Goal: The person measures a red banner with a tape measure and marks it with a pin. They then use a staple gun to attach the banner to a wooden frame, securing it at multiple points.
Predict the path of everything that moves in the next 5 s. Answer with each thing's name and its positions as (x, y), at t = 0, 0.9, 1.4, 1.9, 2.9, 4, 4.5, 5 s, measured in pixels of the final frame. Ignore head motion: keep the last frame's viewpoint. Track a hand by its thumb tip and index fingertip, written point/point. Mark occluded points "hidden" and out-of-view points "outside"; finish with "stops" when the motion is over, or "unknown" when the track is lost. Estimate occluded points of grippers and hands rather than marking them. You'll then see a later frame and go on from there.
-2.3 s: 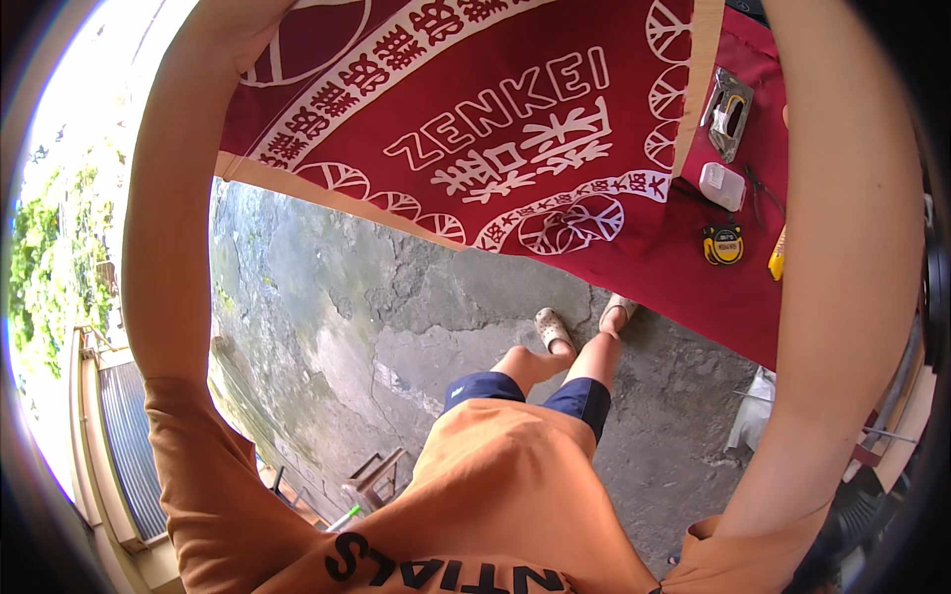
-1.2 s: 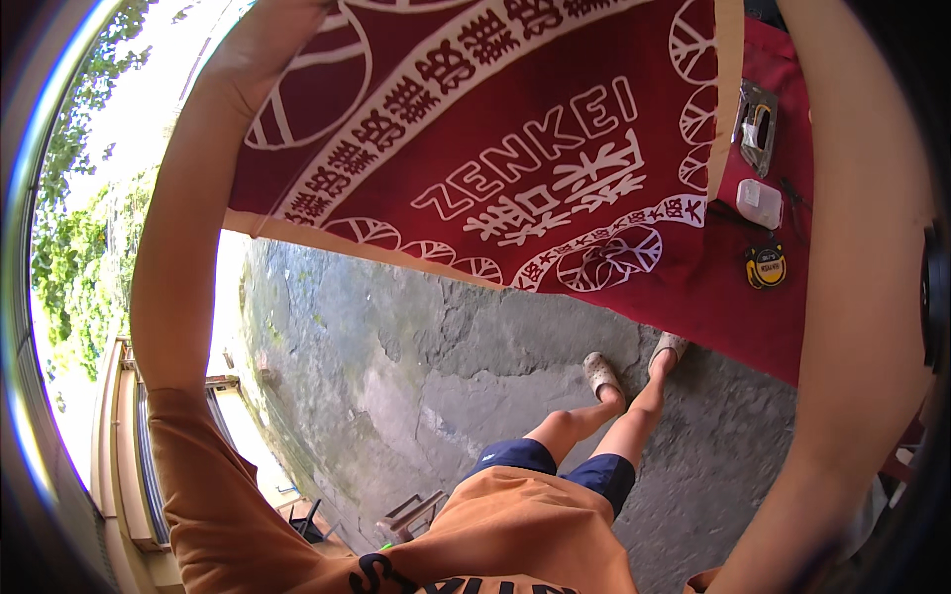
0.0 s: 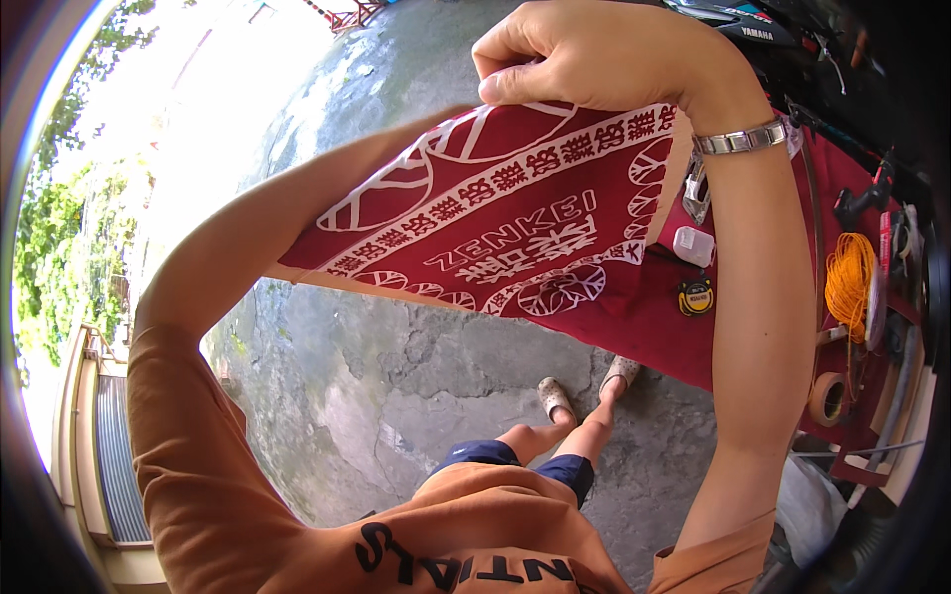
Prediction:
left hand: (514, 83)/(503, 137) (491, 105)/(460, 62) (478, 126)/(453, 70) (477, 79)/(438, 50) (516, 89)/(435, 33) (495, 78)/(453, 48) (486, 79)/(457, 58) (473, 77)/(466, 73)
right hand: (493, 93)/(525, 108) (459, 108)/outside (489, 73)/(515, 85) (726, 119)/(725, 113) (528, 7)/(590, 43) (573, 31)/(588, 46) (551, 23)/(570, 52) (570, 24)/(609, 71)

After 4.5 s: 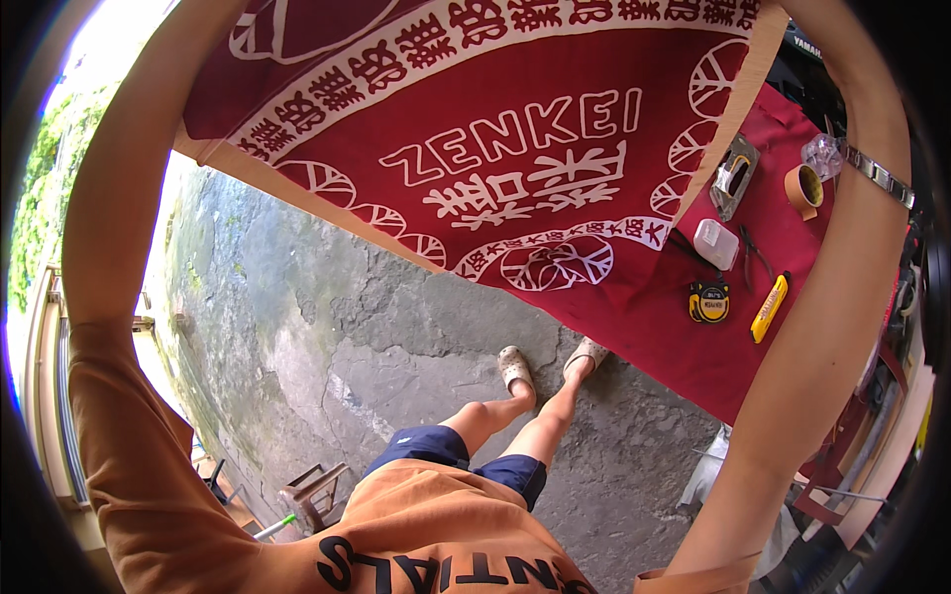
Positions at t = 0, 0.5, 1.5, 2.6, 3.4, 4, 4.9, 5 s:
red printed banner on wooden frame: (498, 126) (508, 127) (552, 75) outside (477, 22) (485, 41) (494, 65) (478, 62)
silver metal staple gun: (734, 177) (734, 177) (734, 177) (761, 350) (757, 350) hidden hidden hidden
left hand: outside outside outside/(514, 54) outside/(500, 37) outside/(541, 62) outside/(567, 72) outside/(604, 102) outside/(591, 92)

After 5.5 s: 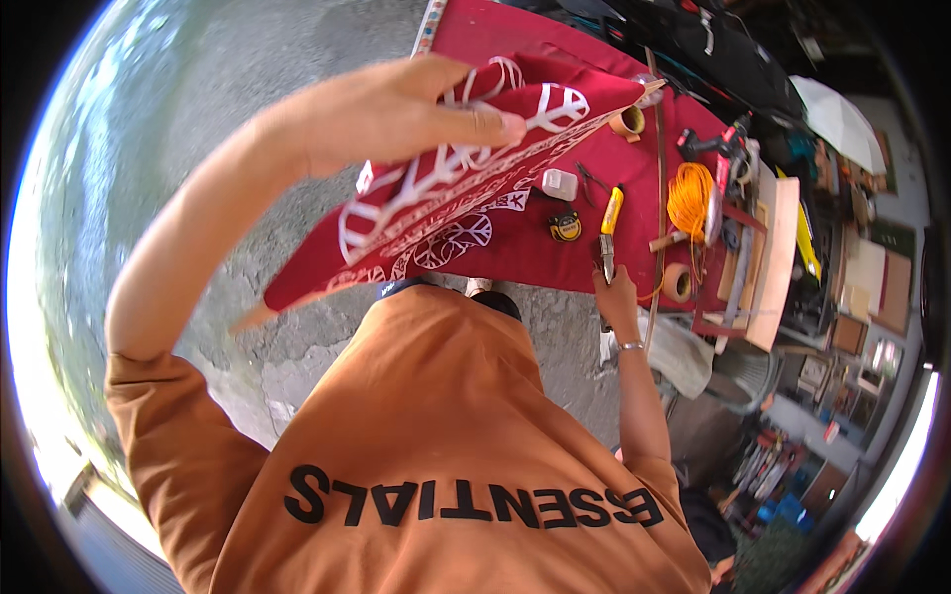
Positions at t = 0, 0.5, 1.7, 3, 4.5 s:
red printed banner on wooden frame: (453, 186) (467, 218) (476, 236) (446, 195) (496, 221)
silver metal staple gun: (606, 258) (611, 289) (611, 289) (611, 289) (606, 254)
left hand: (533, 130)/(497, 114) (495, 100)/(478, 44) (520, 111)/(468, 36) (511, 62)/(453, 40) (558, 178)/(516, 157)
right hand: (600, 270)/(614, 276) (593, 218)/(612, 209) (583, 102)/(566, 62) (574, 191)/(572, 188) (596, 263)/(604, 272)

